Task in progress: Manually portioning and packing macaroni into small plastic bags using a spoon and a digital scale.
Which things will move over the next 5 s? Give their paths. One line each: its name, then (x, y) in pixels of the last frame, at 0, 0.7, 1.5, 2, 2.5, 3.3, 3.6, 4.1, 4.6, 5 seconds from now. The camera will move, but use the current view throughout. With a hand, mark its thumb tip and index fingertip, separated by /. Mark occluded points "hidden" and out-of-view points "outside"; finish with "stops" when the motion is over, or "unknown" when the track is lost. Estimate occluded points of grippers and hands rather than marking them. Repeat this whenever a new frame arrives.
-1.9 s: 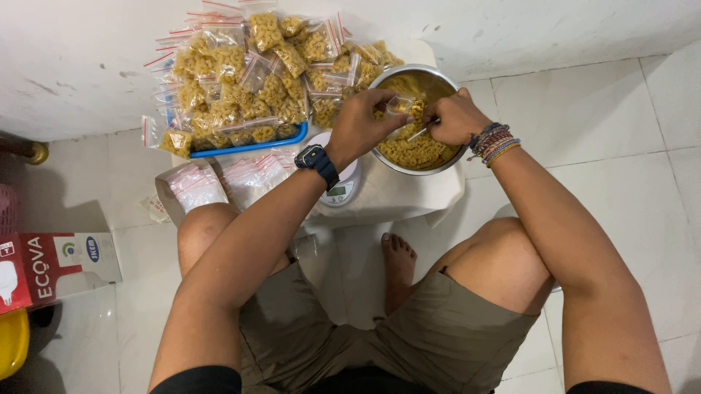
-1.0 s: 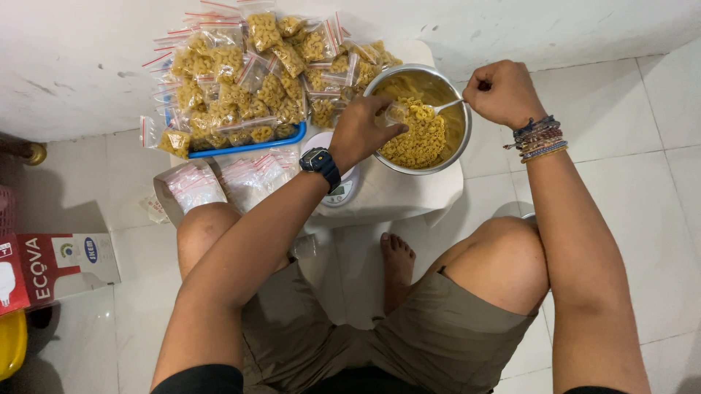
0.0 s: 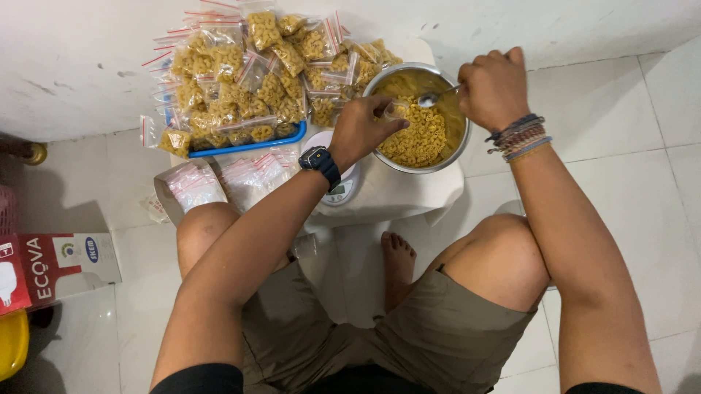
metal spoon: (442, 94) (429, 133) (452, 101) (426, 95) (436, 108) (427, 127) (442, 117) (449, 100) (424, 99) (442, 85)
left hand: (402, 127)/(391, 108) (403, 125)/(390, 109) (408, 134)/(394, 122) (406, 132)/(394, 115) (405, 131)/(394, 113) (404, 124)/(392, 104) (404, 123)/(393, 108) (405, 133)/(393, 115) (405, 131)/(392, 115) (405, 128)/(397, 107)
right hand: (469, 85)/(464, 83) (440, 120)/(440, 124) (474, 83)/(477, 88) (449, 81)/(446, 85) (455, 117)/(453, 95) (432, 117)/(438, 116) (455, 103)/(460, 108) (473, 85)/(473, 86) (445, 85)/(447, 86) (471, 74)/(468, 79)

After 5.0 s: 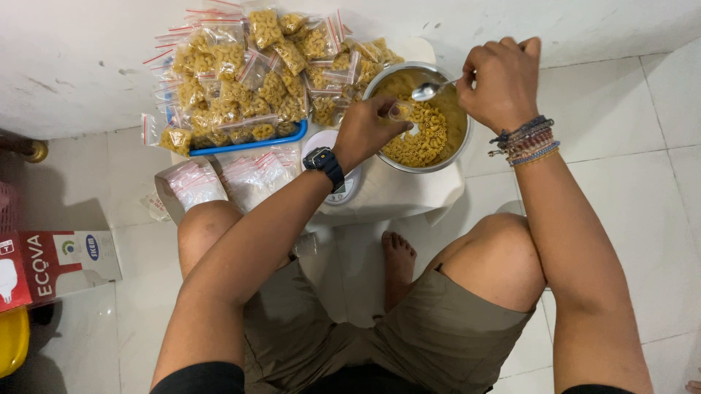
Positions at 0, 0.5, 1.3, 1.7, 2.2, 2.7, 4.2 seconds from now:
metal spoon: (444, 85) (419, 122) (431, 121) (454, 100) (433, 96) (449, 80) (448, 110)
right hand: (472, 74)/(469, 79) (436, 117)/(435, 115) (443, 109)/(444, 108) (475, 82)/(476, 88) (453, 84)/(450, 89) (478, 68)/(476, 72) (467, 96)/(467, 100)

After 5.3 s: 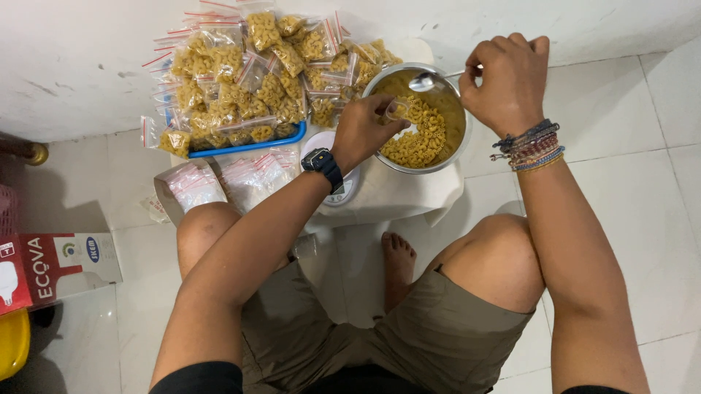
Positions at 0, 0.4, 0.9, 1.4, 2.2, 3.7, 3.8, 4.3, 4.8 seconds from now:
metal spoon: (442, 77) (419, 123) (427, 125) (455, 90) (438, 103) (437, 122) stops
small clear zip bag of macaroni: (395, 111) (400, 107) (397, 104) (397, 110) (397, 108) (396, 109) (398, 106) (415, 107) (416, 108)
left hand: (404, 126)/(395, 103) (407, 121)/(393, 97) (406, 117)/(391, 94) (403, 126)/(394, 99) (404, 123)/(392, 98) (405, 121)/(395, 95) (412, 124)/(396, 88) (410, 133)/(408, 109) (413, 131)/(412, 120)
right hand: (473, 67)/(472, 72) (444, 109)/(440, 112) (439, 115)/(445, 115) (480, 78)/(482, 83) (462, 95)/(456, 94) (408, 115)/(410, 115) (416, 104)/(415, 108) (437, 92)/(435, 91) (432, 98)/(430, 95)

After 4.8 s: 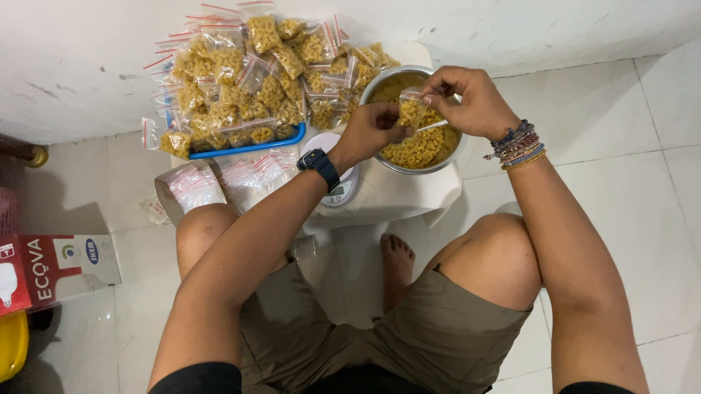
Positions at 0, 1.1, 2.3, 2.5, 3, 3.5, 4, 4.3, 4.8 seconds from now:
small clear zip bag of macaroni: (413, 111) (345, 139) (336, 157) (335, 158) (335, 164) stops
left hand: (409, 134)/(409, 123) (353, 56)/(369, 65) (374, 81)/(374, 98) (382, 92)/(379, 97) (392, 128)/(399, 96) (391, 126)/(398, 90) (393, 128)/(398, 91) (380, 129)/(392, 95) (379, 123)/(384, 93)
right hand: (428, 101)/(426, 99) (365, 121)/(358, 119) (351, 130)/(347, 123) (358, 125)/(357, 124) (369, 119)/(373, 107) (390, 128)/(358, 97) (372, 119)/(368, 107) (376, 126)/(375, 127) (359, 118)/(370, 115)

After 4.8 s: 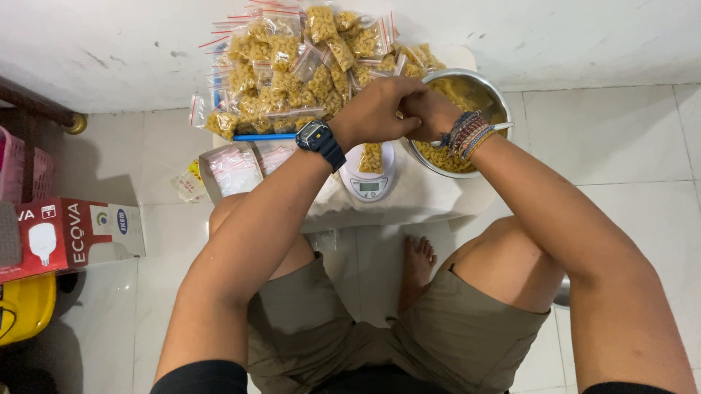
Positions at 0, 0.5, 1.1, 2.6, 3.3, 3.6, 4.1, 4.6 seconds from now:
metal spoon: (497, 127) (497, 127) (497, 127) (464, 134) (510, 97) (503, 105) stops
small clear zip bag of macaroni: (370, 156) (369, 158) (372, 151) (450, 113) (443, 121) (444, 121) (444, 117) (442, 104)
left hand: (418, 122)/(427, 93) (414, 119)/(428, 92) (420, 113)/(419, 82) (450, 128)/(434, 114) (442, 135)/(431, 113) (442, 136)/(431, 106) (443, 137)/(432, 109) (431, 125)/(435, 100)
right hand: (393, 117)/(404, 115) (394, 134)/(395, 125) (397, 122)/(396, 122) (471, 134)/(478, 130) (504, 99)/(504, 95) (480, 108)/(486, 107) (493, 107)/(495, 106) (505, 102)/(504, 100)

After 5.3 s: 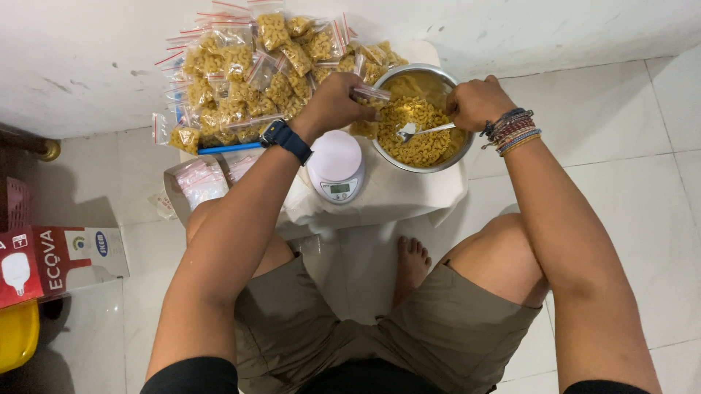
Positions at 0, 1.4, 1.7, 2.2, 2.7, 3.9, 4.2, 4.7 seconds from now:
small clear zip bag of macaroni: (366, 113) (336, 149) (334, 150) (334, 151) (334, 151) (337, 159) stops
left hand: (378, 119)/(367, 102) (339, 129)/(326, 116) (339, 126)/(325, 114) (334, 122)/(324, 116) (322, 119)/(322, 117) (331, 129)/(331, 125) (331, 129)/(330, 125) (338, 137)/(335, 127)

